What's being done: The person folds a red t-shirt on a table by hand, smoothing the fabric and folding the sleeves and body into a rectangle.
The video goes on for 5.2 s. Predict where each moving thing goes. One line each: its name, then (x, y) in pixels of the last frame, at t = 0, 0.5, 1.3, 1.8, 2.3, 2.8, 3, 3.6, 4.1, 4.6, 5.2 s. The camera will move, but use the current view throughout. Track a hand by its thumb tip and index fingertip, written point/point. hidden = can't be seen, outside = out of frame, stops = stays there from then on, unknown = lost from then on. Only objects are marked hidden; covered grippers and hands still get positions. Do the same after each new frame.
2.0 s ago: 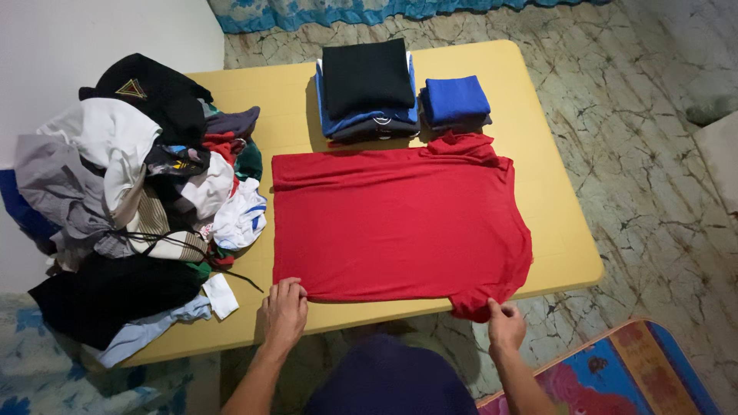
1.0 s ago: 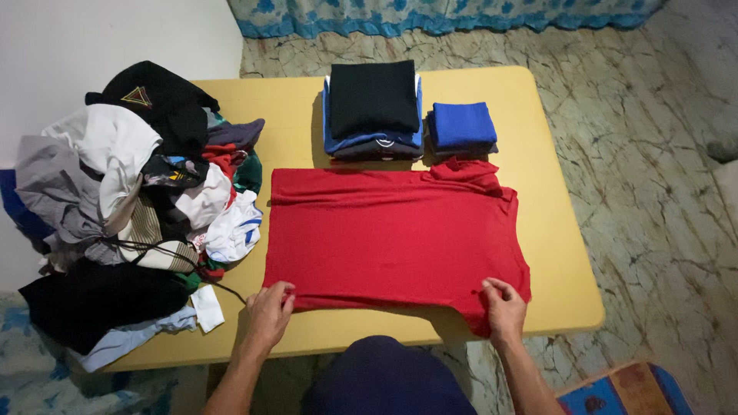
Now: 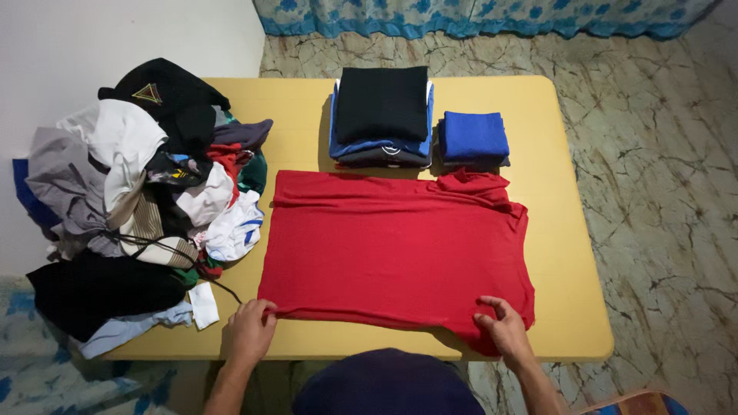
left hand: (273, 314)/(272, 307) (270, 270)/(265, 280) (273, 271)/(263, 272) (269, 269)/(259, 267) (266, 282)/(257, 281) (264, 292)/(257, 291) (263, 287)/(258, 286) (260, 275)/(256, 275) (267, 284)/(257, 280) (264, 283)/(258, 282) (259, 282)/(255, 281)
right hand: (479, 315)/(479, 300) (492, 274)/(485, 270) (502, 288)/(522, 274) (521, 277)/(527, 279) (515, 305)/(519, 304) (485, 290)/(508, 274) (463, 287)/(479, 257) (493, 245)/(494, 241) (497, 283)/(513, 272) (516, 293)/(525, 295) (515, 299)/(525, 302)

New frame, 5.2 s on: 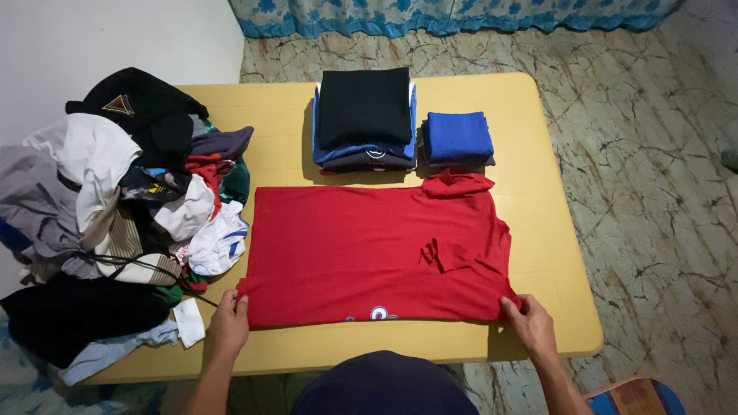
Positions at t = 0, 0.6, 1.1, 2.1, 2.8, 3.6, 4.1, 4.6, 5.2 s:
left hand: (245, 296)/(240, 295) (240, 297)/(237, 296) (239, 301)/(235, 299) (244, 306)/(236, 301) (249, 304)/(240, 304) (239, 291)/(238, 287) (244, 289)/(236, 286) (248, 299)/(246, 286) (270, 314)/(262, 292)
right hand: (505, 300)/(515, 302) (510, 302)/(511, 307) (512, 311)/(516, 314) (509, 314)/(516, 316) (503, 298)/(516, 294) (454, 269)/(459, 259) (459, 267)/(466, 254) (463, 298)/(471, 280) (486, 313)/(494, 287)

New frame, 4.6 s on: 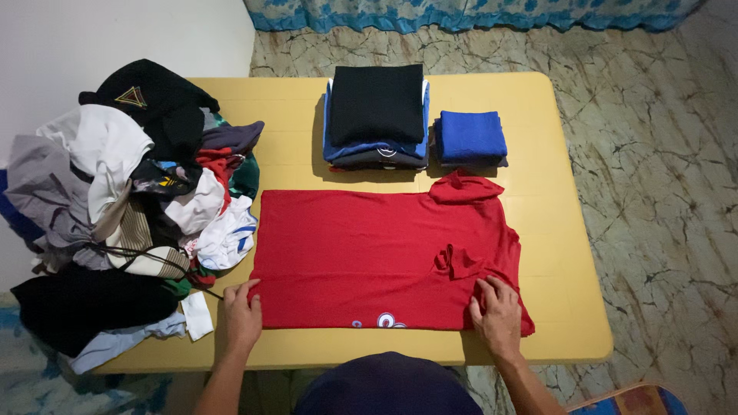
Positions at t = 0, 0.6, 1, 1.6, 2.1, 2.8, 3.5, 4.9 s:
red t-shirt: (386, 261) (387, 261) (387, 263) (387, 264) (387, 264) (381, 274) stops
left hand: (257, 295)/(255, 282) (279, 311)/(271, 288) (275, 317)/(269, 292) (260, 318)/(238, 322) (260, 318)/(243, 324) (247, 325)/(231, 332) (253, 321)/(235, 313) (406, 309)/(412, 291)
right hand: (473, 300)/(481, 281) (495, 315)/(504, 289) (519, 318)/(529, 297) (520, 320)/(533, 327) (515, 318)/(527, 325) (516, 334)/(520, 331) (505, 319)/(516, 309) (461, 284)/(467, 279)

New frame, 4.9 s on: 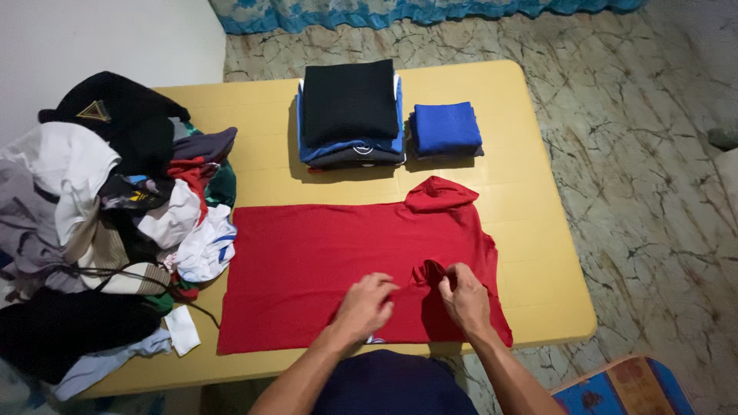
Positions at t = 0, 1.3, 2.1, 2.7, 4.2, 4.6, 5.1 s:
left hand: (391, 305)/(396, 286) (406, 340)/(424, 319) (369, 327)/(381, 304) (275, 330)/(266, 306) (260, 322)/(240, 298) (259, 335)/(244, 307) (241, 349)/(240, 335)
right hand: (444, 276)/(450, 271) (476, 300)/(485, 297) (480, 287)/(489, 283) (436, 301)/(440, 288) (440, 305)/(452, 274) (427, 327)/(435, 292) (443, 345)/(443, 319)

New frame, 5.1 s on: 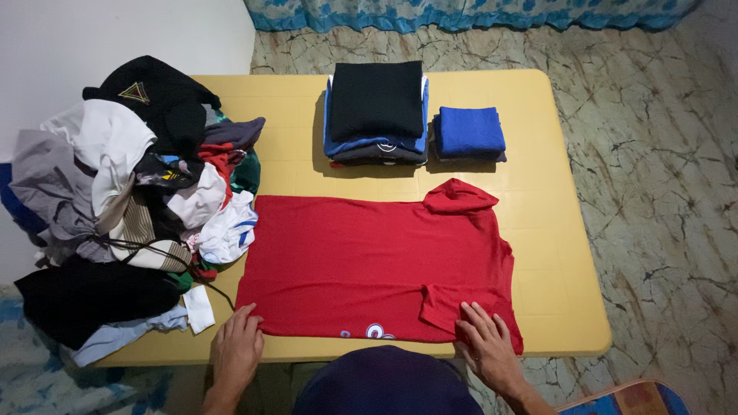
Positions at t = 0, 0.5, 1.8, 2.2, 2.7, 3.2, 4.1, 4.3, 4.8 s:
left hand: (258, 333)/(257, 320) (254, 335)/(252, 328) (291, 286)/(286, 259) (293, 260)/(287, 231) (292, 243)/(286, 215) stops
right hand: (456, 345)/(458, 319) (468, 351)/(462, 334) (470, 260)/(481, 239) (470, 222)/(486, 205) (476, 203)/(480, 197) (479, 207)/(493, 196) (481, 213)/(494, 205) (475, 207)/(481, 204) (475, 189)/(483, 197)

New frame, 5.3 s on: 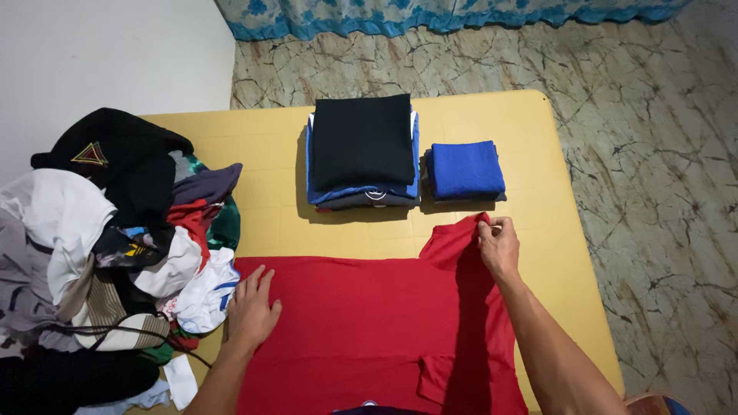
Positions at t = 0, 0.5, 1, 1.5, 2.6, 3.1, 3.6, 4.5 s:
red t-shirt: (370, 331) (370, 331) (369, 331) (370, 329) (369, 326) (367, 324) (365, 325) (363, 346)
left hand: (277, 304)/(269, 270) (276, 305)/(267, 270) (278, 305)/(267, 271) (278, 305)/(267, 270) (276, 299)/(268, 267) (263, 282)/(257, 250) (258, 273)/(254, 263) (244, 307)/(241, 292)
right hand: (482, 223)/(488, 225) (486, 231)/(490, 223) (492, 242)/(497, 238) (422, 239)/(422, 227) (437, 249)/(441, 221) (440, 244)/(441, 209) (446, 239)/(448, 228) (467, 301)/(471, 279)

